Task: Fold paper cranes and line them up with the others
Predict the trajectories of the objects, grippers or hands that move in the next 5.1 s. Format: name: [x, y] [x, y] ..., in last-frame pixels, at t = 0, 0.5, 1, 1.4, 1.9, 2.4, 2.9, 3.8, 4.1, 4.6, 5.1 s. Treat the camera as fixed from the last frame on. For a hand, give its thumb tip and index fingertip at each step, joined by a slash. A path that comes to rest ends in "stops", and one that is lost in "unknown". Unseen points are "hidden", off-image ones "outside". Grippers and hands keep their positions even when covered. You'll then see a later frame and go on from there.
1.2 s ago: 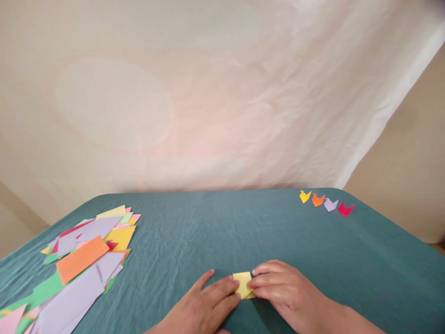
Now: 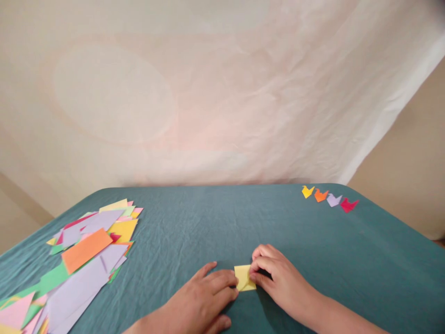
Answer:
left hand: [232, 322]/[246, 304] [237, 330]/[257, 293] [239, 327]/[254, 291] [238, 328]/[252, 293] [240, 327]/[250, 289] [241, 328]/[250, 290] [228, 310]/[248, 282] [232, 314]/[252, 295] [223, 311]/[253, 292] [223, 313]/[252, 293] [226, 310]/[253, 290]
right hand: [252, 275]/[254, 281] [253, 274]/[255, 279] [253, 273]/[256, 278] [254, 272]/[256, 277] [264, 291]/[252, 283] [267, 294]/[252, 282] [268, 300]/[251, 282] [268, 299]/[252, 283] [268, 298]/[254, 284] [269, 298]/[253, 282] [271, 301]/[253, 282]

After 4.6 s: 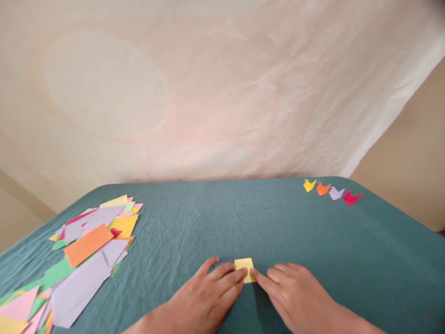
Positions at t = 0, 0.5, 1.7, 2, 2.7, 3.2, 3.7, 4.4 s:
left hand: [222, 306]/[252, 286] [225, 303]/[253, 283] [237, 312]/[254, 283] [236, 310]/[254, 283] [235, 310]/[250, 295] [227, 312]/[246, 294] [225, 308]/[244, 298] [228, 318]/[244, 298]
right hand: [270, 290]/[253, 275] [271, 293]/[253, 275] [269, 290]/[252, 278] [265, 291]/[251, 282] [270, 284]/[258, 282] [261, 296]/[250, 286] [267, 282]/[251, 276] [266, 290]/[254, 284]

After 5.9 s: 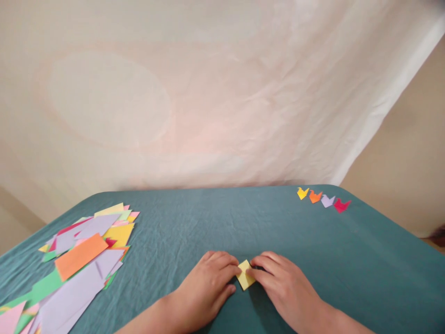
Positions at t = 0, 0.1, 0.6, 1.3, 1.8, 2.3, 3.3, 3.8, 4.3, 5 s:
left hand: [236, 289]/[248, 278] [237, 284]/[246, 279] [245, 288]/[243, 288] [242, 282]/[242, 289] [238, 283]/[240, 290] [240, 278]/[239, 283] [237, 271]/[237, 284] stops
right hand: [257, 280]/[247, 278] [257, 282]/[247, 280] [259, 277]/[252, 283] [258, 281]/[258, 286] [256, 281]/[257, 288] [255, 276]/[256, 282] [260, 276]/[260, 285] [257, 278]/[261, 284] [258, 278]/[259, 281] [260, 274]/[260, 280]

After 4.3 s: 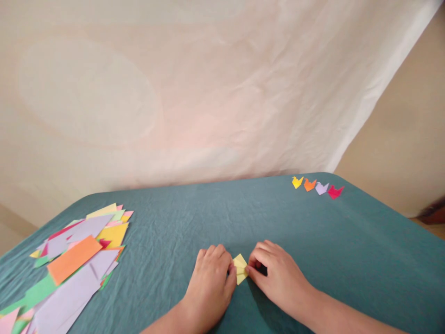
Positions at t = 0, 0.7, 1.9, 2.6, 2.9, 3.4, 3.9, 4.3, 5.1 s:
left hand: [231, 264]/[232, 274] [231, 264]/[232, 275] [232, 265]/[232, 276] [234, 273]/[242, 271] [233, 280]/[249, 272] [213, 294]/[244, 273] [208, 295]/[244, 278] [211, 294]/[241, 284] [208, 289]/[240, 286]
right hand: [253, 268]/[254, 272] [254, 265]/[254, 270] [273, 301]/[245, 274] [277, 300]/[247, 273] [277, 303]/[247, 271] [256, 296]/[243, 275] [260, 291]/[248, 280] [262, 290]/[254, 283] [257, 292]/[247, 279]

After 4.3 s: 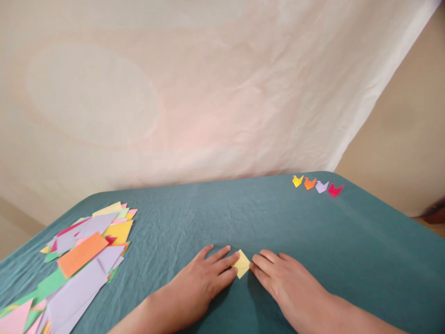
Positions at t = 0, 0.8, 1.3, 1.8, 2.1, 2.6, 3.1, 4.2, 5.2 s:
pale yellow folded origami paper: [241, 263] [240, 264] [240, 263] [240, 264] [240, 263] [241, 264] [241, 263] [245, 251] [247, 265]
left hand: [213, 285]/[241, 277] [210, 281]/[240, 278] [209, 280]/[242, 273] [212, 286]/[244, 264] [207, 285]/[243, 268] [220, 264]/[234, 266] [237, 267]/[239, 253] [236, 251]/[238, 256] [245, 275]/[243, 280]
right hand: [261, 282]/[254, 276] [257, 284]/[248, 272] [260, 283]/[251, 278] [257, 282]/[243, 265] [260, 283]/[248, 270] [273, 249]/[261, 262] [274, 248]/[261, 257] [258, 251]/[259, 260] [256, 269]/[258, 274]

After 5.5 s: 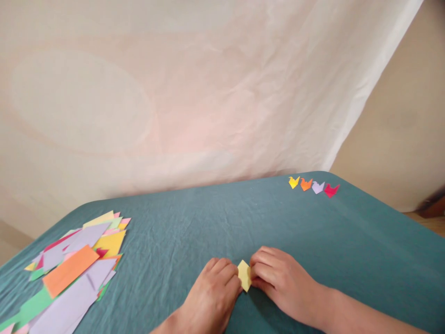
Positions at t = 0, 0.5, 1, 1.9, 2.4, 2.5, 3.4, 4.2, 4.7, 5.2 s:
left hand: [239, 287]/[240, 298] [244, 284]/[242, 289] [240, 275]/[240, 287] [236, 275]/[239, 283] [240, 276]/[238, 285] [240, 276]/[239, 285] [235, 275]/[240, 278] [242, 307]/[248, 284] [241, 315]/[238, 294] [238, 313]/[250, 281]
right hand: [251, 278]/[255, 284] [251, 279]/[254, 282] [253, 272]/[255, 277] [256, 270]/[259, 274] [272, 310]/[248, 285] [274, 308]/[248, 283] [277, 308]/[248, 280] [278, 310]/[250, 277] [283, 304]/[258, 278] [277, 294]/[255, 275]

